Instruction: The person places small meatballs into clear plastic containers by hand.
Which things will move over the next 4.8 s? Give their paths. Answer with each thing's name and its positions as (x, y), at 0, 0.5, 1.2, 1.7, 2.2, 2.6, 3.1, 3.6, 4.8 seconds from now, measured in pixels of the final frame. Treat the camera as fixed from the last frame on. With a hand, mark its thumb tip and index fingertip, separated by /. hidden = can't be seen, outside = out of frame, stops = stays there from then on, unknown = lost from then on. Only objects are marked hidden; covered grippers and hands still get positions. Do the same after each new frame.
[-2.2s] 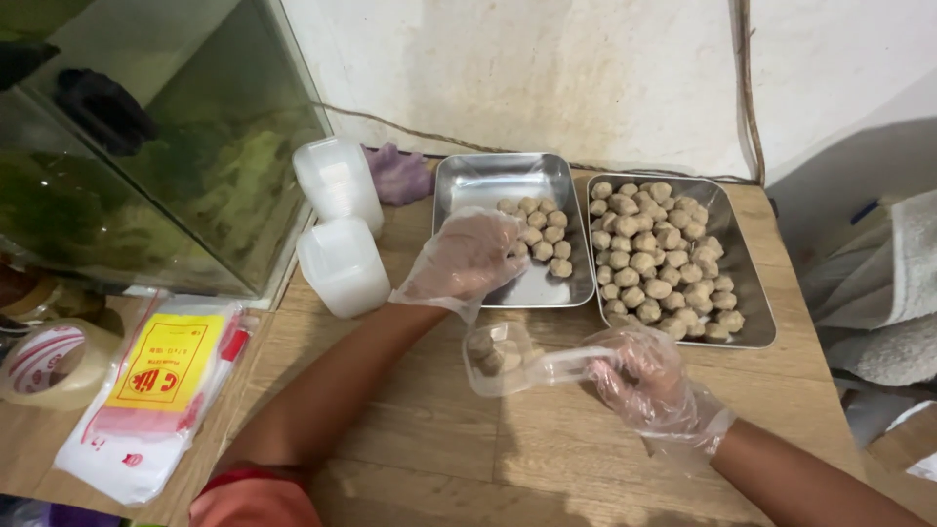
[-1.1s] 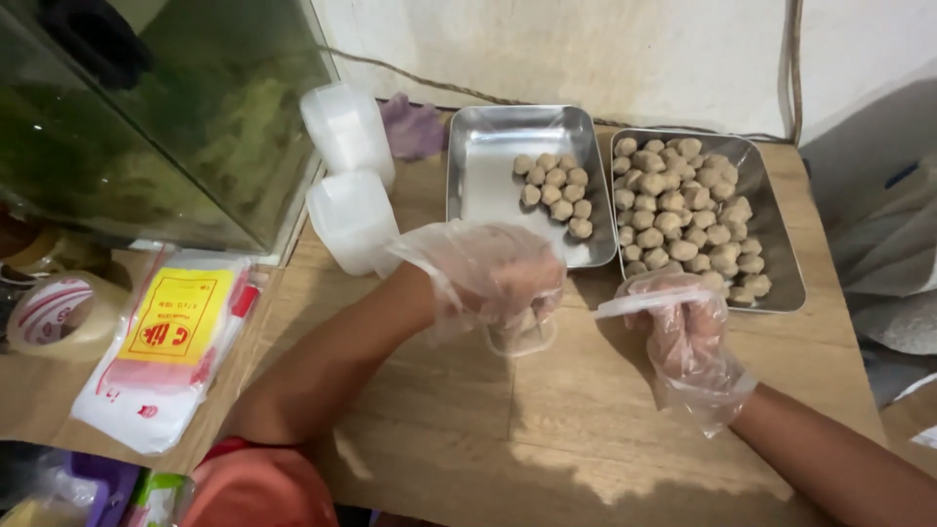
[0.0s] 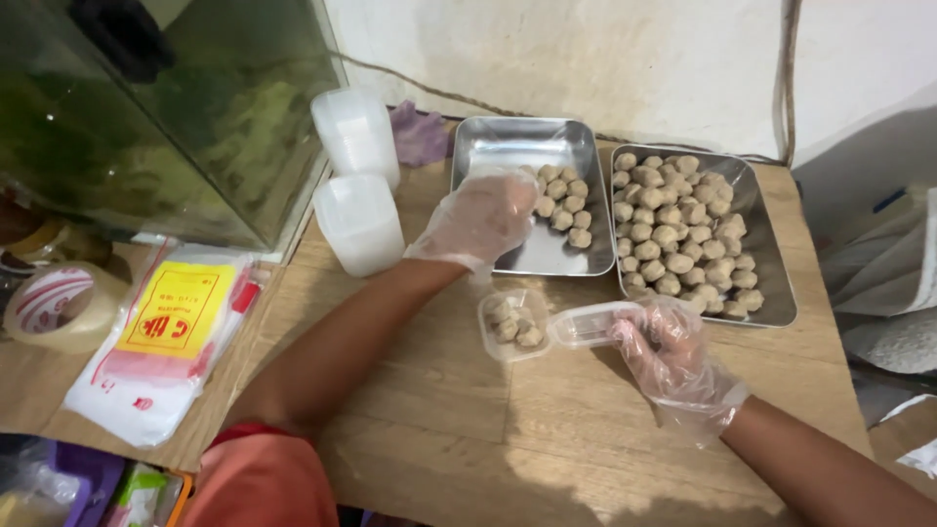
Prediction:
clear plastic container: (514, 325) (514, 325) (540, 320) (535, 332) (516, 324) (519, 330) (533, 334) (562, 363) hidden
clear plastic lid: (593, 324) (645, 302) (598, 283) (575, 296) (562, 309) (542, 328) (534, 328) (564, 357) hidden
left hand: (521, 215)/(514, 209) (525, 308)/(532, 278) (554, 374)/(548, 321) (551, 370)/(563, 321) (521, 382)/(501, 303) (518, 377)/(521, 298) (511, 375)/(527, 301) (558, 394)/(572, 328) (581, 414)/(599, 380)
right hand: (625, 319)/(623, 318) (641, 367)/(654, 297) (616, 292)/(631, 287) (595, 318)/(600, 307) (573, 327)/(584, 322) (556, 352)/(543, 329) (553, 369)/(538, 337) (471, 264)/(468, 240) (350, 118)/(325, 106)

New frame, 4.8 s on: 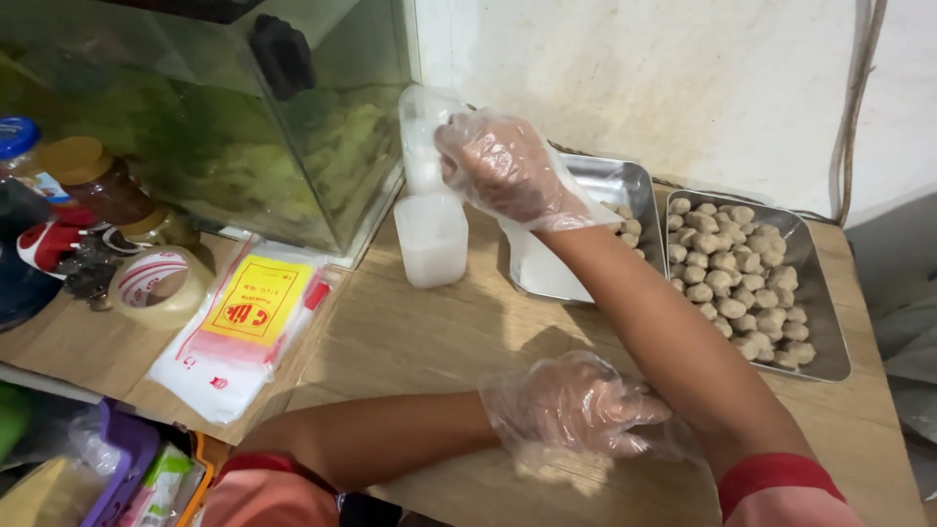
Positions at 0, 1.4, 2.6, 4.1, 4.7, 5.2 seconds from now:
clear plastic container: (429, 120) (620, 343) (591, 351) (593, 357) (598, 350) (604, 347)
left hand: (644, 446)/(662, 414) outside (578, 256)/(598, 227) (596, 344)/(584, 345) (587, 212)/(582, 227) (581, 224)/(572, 236)
right hand: (449, 144)/(434, 133) (659, 396)/(626, 368) (607, 399)/(600, 384) (604, 387)/(586, 376) (609, 389)/(598, 382) (607, 384)/(596, 376)

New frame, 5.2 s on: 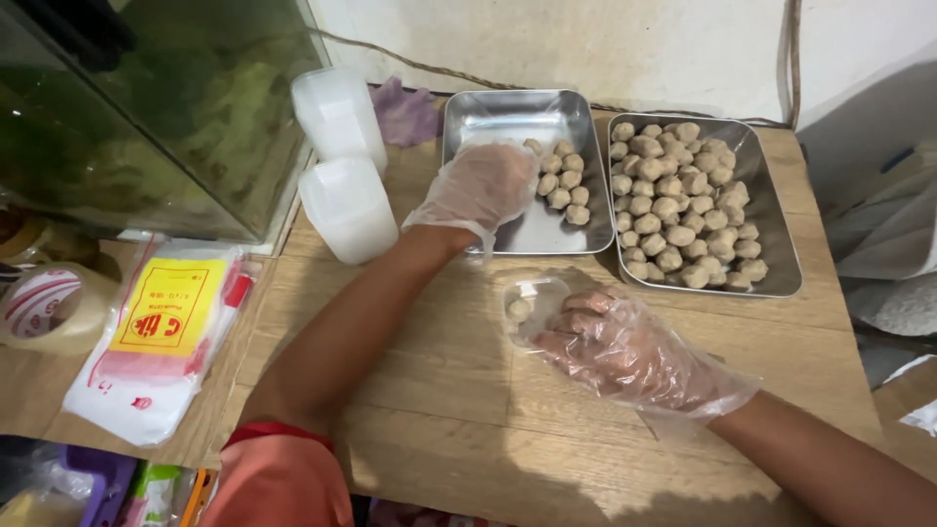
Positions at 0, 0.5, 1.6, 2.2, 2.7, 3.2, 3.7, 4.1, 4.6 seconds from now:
small meatball: hidden (534, 151) hidden hidden (542, 302) stops
left hand: (513, 176)/(506, 189) (543, 275)/(528, 276) (529, 167)/(520, 160) (515, 199)/(509, 200) (577, 289)/(594, 296) (565, 195)/(541, 205) (543, 218)/(527, 230) (558, 313)/(543, 302) (363, 237)/(312, 186)
right hand: (542, 350)/(531, 343) (579, 307)/(549, 301) (573, 296)/(559, 278) (555, 352)/(551, 339) (544, 373)/(547, 345) (581, 356)/(563, 328) (566, 341)/(552, 322) (610, 321)/(602, 300) (586, 317)/(559, 292)

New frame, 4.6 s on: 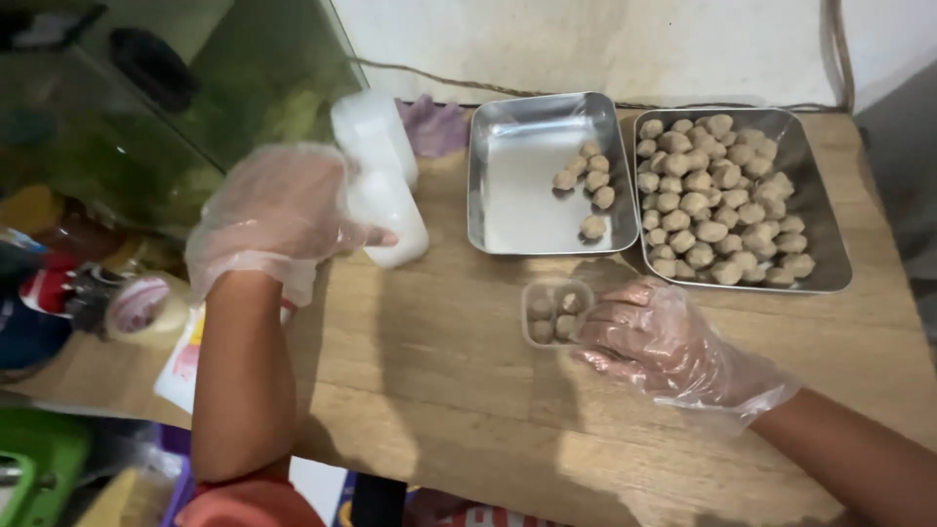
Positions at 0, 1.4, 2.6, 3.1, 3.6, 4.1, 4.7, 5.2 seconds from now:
clear plastic container: (556, 313) (564, 322) (563, 313) (561, 315) (602, 331) (599, 330) (568, 296) (589, 317)
clear plastic lid: hidden (569, 286) (570, 307) (566, 309) (607, 325) (605, 323) (576, 292) (595, 313)
left hand: (393, 236)/(350, 192) (571, 331)/(587, 234) (538, 370)/(546, 260) (535, 353)/(545, 275) (543, 334)/(559, 298) (544, 301)/(581, 304) (519, 280)/(560, 279) (566, 368)/(556, 248)
right hand: (616, 312)/(591, 288) (580, 341)/(598, 236) (558, 358)/(559, 279) (556, 361)/(553, 310) (513, 259)/(500, 220) (368, 149)/(347, 117) (561, 334)/(541, 243) (585, 350)/(579, 271)

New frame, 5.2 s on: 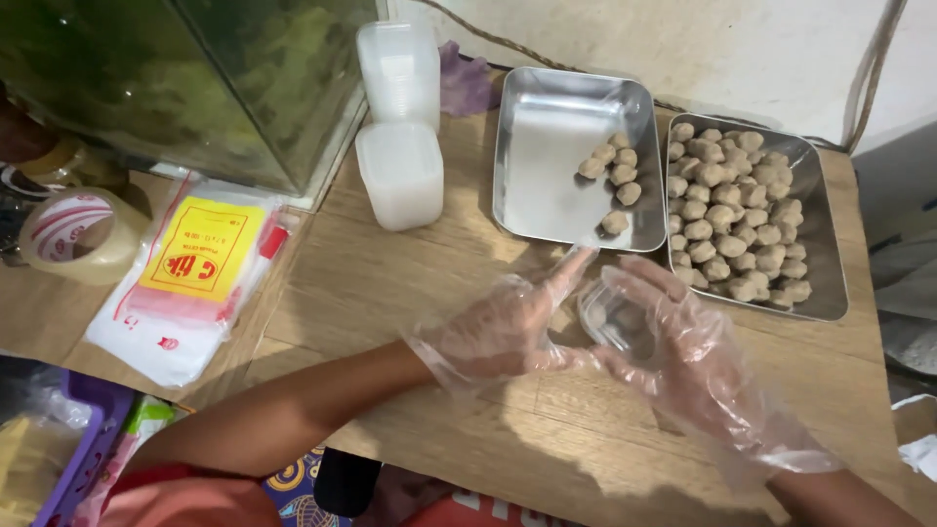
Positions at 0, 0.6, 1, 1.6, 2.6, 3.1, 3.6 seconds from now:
clear plastic container: (616, 315) (606, 309) (684, 380) (683, 399) hidden hidden hidden
clear plastic lid: (616, 310) (606, 304) (686, 375) (687, 395) hidden hidden hidden
clear plastic container: hidden hidden (386, 49) (389, 49) (587, 119) (613, 292) (608, 299)
left hand: (597, 366)/(592, 239) (584, 328)/(603, 286) (653, 373)/(673, 351) (662, 396)/(699, 382) (704, 449)/(761, 461) (648, 158)/(693, 171) (639, 222)/(619, 217)
right hand: (596, 345)/(610, 266) (613, 334)/(619, 257) (456, 119)/(437, 61) (445, 35)/(446, 23) (584, 147)/(589, 149) (623, 291)/(609, 264) (602, 352)/(587, 317)

